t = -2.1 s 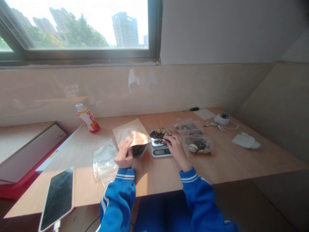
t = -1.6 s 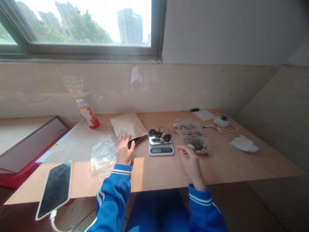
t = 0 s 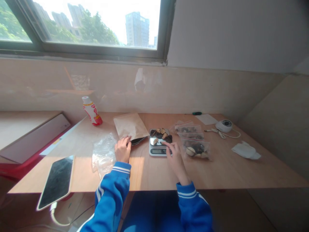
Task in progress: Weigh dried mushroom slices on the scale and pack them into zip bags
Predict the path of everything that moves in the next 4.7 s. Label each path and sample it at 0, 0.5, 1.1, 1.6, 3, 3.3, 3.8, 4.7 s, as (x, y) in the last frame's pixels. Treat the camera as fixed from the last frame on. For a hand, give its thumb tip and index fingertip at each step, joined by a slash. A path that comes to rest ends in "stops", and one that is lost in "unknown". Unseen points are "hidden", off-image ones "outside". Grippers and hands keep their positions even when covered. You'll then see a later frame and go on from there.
clear zip bag with red seal: (104, 154) (104, 154) (109, 151) (143, 134) (147, 139) (148, 139) (148, 141) (145, 141)
left hand: (129, 141)/(130, 137) (126, 141)/(127, 136) (115, 149)/(113, 148) (148, 158)/(149, 151) (144, 144)/(140, 140) (145, 144)/(142, 140) (146, 145)/(142, 140) (141, 145)/(137, 142)
right hand: (167, 148)/(162, 142) (141, 167)/(133, 167) (153, 167)/(145, 166) (151, 149)/(147, 147) (166, 140)/(166, 136) (168, 133)/(168, 128) (146, 131)/(146, 122) (156, 144)/(156, 136)

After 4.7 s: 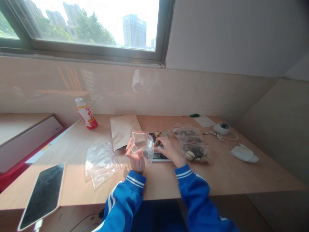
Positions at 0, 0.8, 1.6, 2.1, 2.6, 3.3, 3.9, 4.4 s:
pile of dried mushroom slices: (157, 139) hidden (158, 137) (159, 137) (156, 134) (154, 131) (138, 140) (140, 149)
right hand: (154, 148)/(155, 140) (155, 131)/(153, 128) (159, 140)/(157, 137) (161, 133)/(159, 131) (153, 130)/(152, 127) (155, 131)/(152, 127) (146, 127)/(143, 125) (158, 139)/(157, 135)

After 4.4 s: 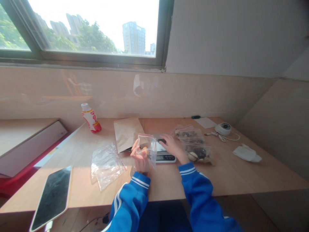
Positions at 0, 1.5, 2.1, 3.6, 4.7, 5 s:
clear zip bag with red seal: (147, 149) (148, 150) (153, 149) (167, 168) stops
pile of dried mushroom slices: (144, 150) (146, 148) (150, 152) (167, 172) stops
left hand: (143, 152)/(139, 147) (144, 152)/(139, 148) (154, 160)/(146, 156) (149, 157)/(148, 156) (150, 160)/(149, 159) (150, 161)/(150, 160)
right hand: (161, 141)/(159, 137) (147, 139)/(142, 135) (161, 155)/(163, 141) (188, 158)/(182, 158) (183, 160)/(180, 158) (183, 161)/(180, 159)

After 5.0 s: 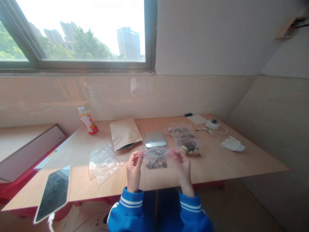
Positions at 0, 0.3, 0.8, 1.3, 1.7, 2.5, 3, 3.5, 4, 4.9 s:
clear zip bag with red seal: (157, 159) (157, 159) (155, 161) (156, 162) (156, 162) (156, 163) (156, 165) (156, 164) (154, 165) (154, 167)
pile of dried mushroom slices: (156, 162) (156, 161) (155, 164) (155, 165) (156, 164) (156, 166) (157, 169) (156, 168) (154, 170) (157, 172)
left hand: (142, 153)/(142, 153) (140, 153)/(141, 154) (143, 156)/(144, 155) (143, 157)/(144, 158) (144, 156)/(145, 157) (149, 159)/(149, 160) (153, 162)/(153, 162) (153, 162)/(152, 159) (153, 161)/(154, 161) (134, 154)/(146, 158)
right hand: (171, 152)/(169, 151) (172, 151)/(171, 150) (166, 154)/(163, 152) (167, 154)/(165, 154) (168, 154)/(166, 153) (163, 157)/(162, 157) (162, 160)/(160, 160) (160, 159)/(159, 160) (155, 161)/(154, 162) (170, 152)/(163, 154)

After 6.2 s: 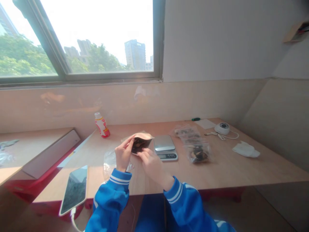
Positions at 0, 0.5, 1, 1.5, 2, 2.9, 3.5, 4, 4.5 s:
small handful of dark mushroom slices: hidden hidden (145, 151) (167, 139) (165, 142) stops
left hand: (135, 141)/(135, 136) (144, 157)/(145, 148) (142, 147)/(144, 142) (139, 137)/(140, 134) (139, 141)/(139, 137) (138, 140)/(139, 136) (141, 144)/(141, 140) (143, 158)/(145, 150) (141, 148)/(142, 143)

